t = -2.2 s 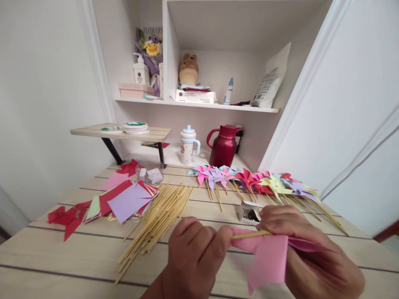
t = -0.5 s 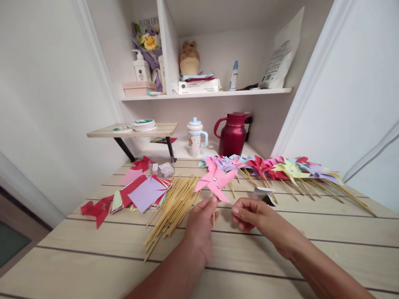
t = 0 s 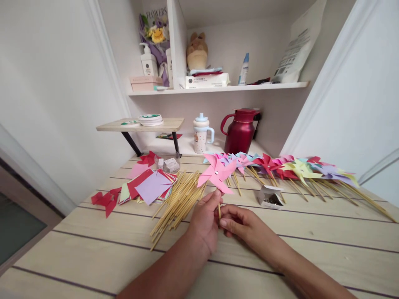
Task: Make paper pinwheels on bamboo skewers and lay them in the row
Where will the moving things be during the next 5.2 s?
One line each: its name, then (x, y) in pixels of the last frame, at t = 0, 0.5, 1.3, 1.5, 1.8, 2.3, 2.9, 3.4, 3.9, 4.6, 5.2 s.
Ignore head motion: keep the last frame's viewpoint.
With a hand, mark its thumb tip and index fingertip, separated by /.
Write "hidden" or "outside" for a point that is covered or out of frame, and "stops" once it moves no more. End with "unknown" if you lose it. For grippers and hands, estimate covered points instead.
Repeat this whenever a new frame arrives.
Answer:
pink paper pinwheel on a bamboo skewer: (216, 175) (217, 177) (219, 175) (221, 173) (224, 172) (220, 172) (220, 172) (217, 169) (212, 169) (219, 161) (271, 139)
left hand: (221, 188)/(223, 194) (221, 189)/(224, 197) (223, 190)/(228, 196) (227, 193)/(232, 199) (233, 198)/(234, 201) (231, 197)/(230, 202) (232, 196)/(233, 203) (233, 196)/(231, 201) (232, 194)/(230, 199) (229, 191)/(223, 183) (245, 215)/(250, 217)
right hand: (218, 220)/(217, 224) (220, 214)/(226, 227) (219, 215)/(226, 224) (222, 211)/(229, 222) (223, 211)/(232, 220) (225, 206)/(229, 218) (224, 209)/(230, 214) (225, 204)/(228, 211) (228, 203)/(231, 212) (235, 197)/(238, 205) (277, 169)/(280, 177)

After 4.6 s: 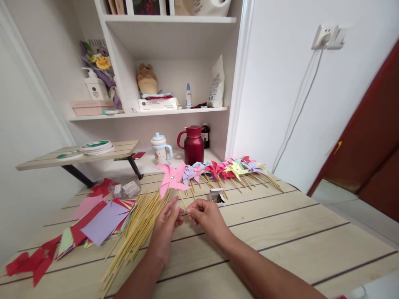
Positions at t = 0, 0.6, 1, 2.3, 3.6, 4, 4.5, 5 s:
pink paper pinwheel on a bamboo skewer: (173, 179) (210, 154) (193, 164) (202, 169) (200, 174) stops
left hand: (180, 206)/(179, 199) (196, 224)/(201, 224) (196, 225)/(202, 226) (195, 225)/(201, 227) (194, 221)/(199, 228) (194, 226)/(199, 231) (137, 240)/(149, 223) (99, 253)/(115, 228)
right hand: (186, 210)/(189, 217) (215, 177)/(219, 183) (204, 185)/(205, 187) (213, 181)/(214, 178) (194, 198)/(196, 214) (189, 212)/(197, 227) (187, 221)/(193, 229) (188, 223)/(196, 233)

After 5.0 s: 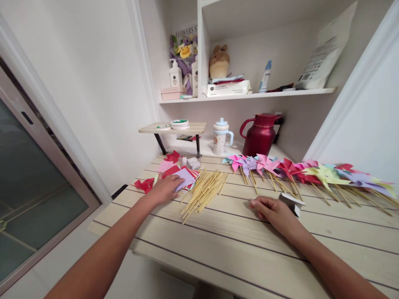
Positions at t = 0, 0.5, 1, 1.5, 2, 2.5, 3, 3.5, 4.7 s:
lavender paper square with diagonal cuts: (184, 178) (184, 176) (210, 166) (256, 190) (254, 194) (250, 191) (247, 191) (234, 181) (240, 184)
left hand: (176, 194)/(186, 183) (178, 182)/(181, 185) (207, 164)/(209, 168) (245, 186)/(245, 187) (237, 182)/(242, 186) (244, 189)/(246, 190) (245, 188)/(250, 186) (230, 178)/(236, 176) (238, 183)/(251, 180)
right hand: (250, 202)/(256, 214) (249, 203)/(256, 216) (249, 198)/(239, 195) (259, 190)/(254, 188) (256, 195)/(253, 194) (259, 194)/(261, 185) (262, 191)/(261, 182) (255, 201)/(258, 179) (261, 194)/(258, 181)

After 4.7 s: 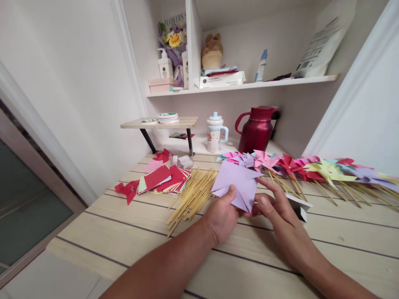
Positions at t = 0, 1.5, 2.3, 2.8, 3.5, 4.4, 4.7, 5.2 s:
lavender paper square with diagonal cuts: (236, 185) (239, 188) (238, 187) (243, 189) (246, 188) (253, 190) (254, 189) (262, 190)
left hand: (234, 184)/(249, 181) (239, 184)/(254, 183) (233, 181)/(245, 176) (240, 184)/(259, 185) (242, 187)/(264, 191) (269, 215)/(276, 208) (269, 213)/(277, 212) (261, 203)/(271, 210)
right hand: (262, 197)/(257, 181) (254, 199)/(262, 179) (272, 201)/(266, 192) (257, 209)/(248, 199) (254, 211)/(248, 210) (257, 202)/(259, 209) (261, 198)/(262, 207) (259, 203)/(252, 208)

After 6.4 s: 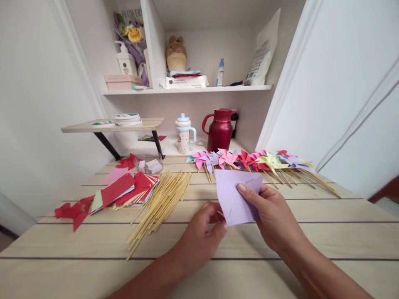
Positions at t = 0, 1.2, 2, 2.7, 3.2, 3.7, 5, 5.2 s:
lavender paper square with diagonal cuts: (239, 196) (226, 207) (223, 206) (221, 207) (223, 203) (218, 206) stops
left hand: (234, 221)/(234, 211) (215, 203)/(211, 210) (212, 203)/(211, 210) (211, 202)/(209, 208) (212, 195)/(214, 188) (213, 199)/(210, 209) (214, 199)/(212, 200) (213, 197)/(212, 198)
right hand: (238, 185)/(237, 187) (226, 196)/(225, 201) (225, 197)/(226, 212) (217, 208)/(217, 214) (221, 200)/(216, 202) (218, 204)/(213, 213) (220, 201)/(220, 210) (220, 201)/(219, 209)

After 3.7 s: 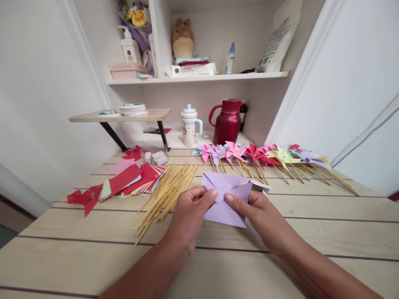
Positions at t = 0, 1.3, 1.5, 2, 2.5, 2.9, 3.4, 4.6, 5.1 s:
lavender paper square with diagonal cuts: (226, 198) (230, 197) (229, 197) (229, 199) (227, 199) (222, 198) (210, 191) (213, 193) (220, 193)
left hand: (220, 190)/(217, 200) (221, 190)/(219, 191) (221, 188)/(219, 189) (225, 196)/(225, 201) (225, 194)/(223, 199) (219, 193)/(218, 198) (207, 184)/(207, 184) (211, 188)/(211, 193) (216, 191)/(218, 194)
right hand: (226, 195)/(220, 204) (228, 193)/(227, 201) (227, 193)/(226, 201) (227, 195)/(228, 206) (224, 195)/(225, 203) (226, 192)/(222, 196) (230, 195)/(233, 174) (221, 210)/(219, 208) (222, 204)/(225, 209)

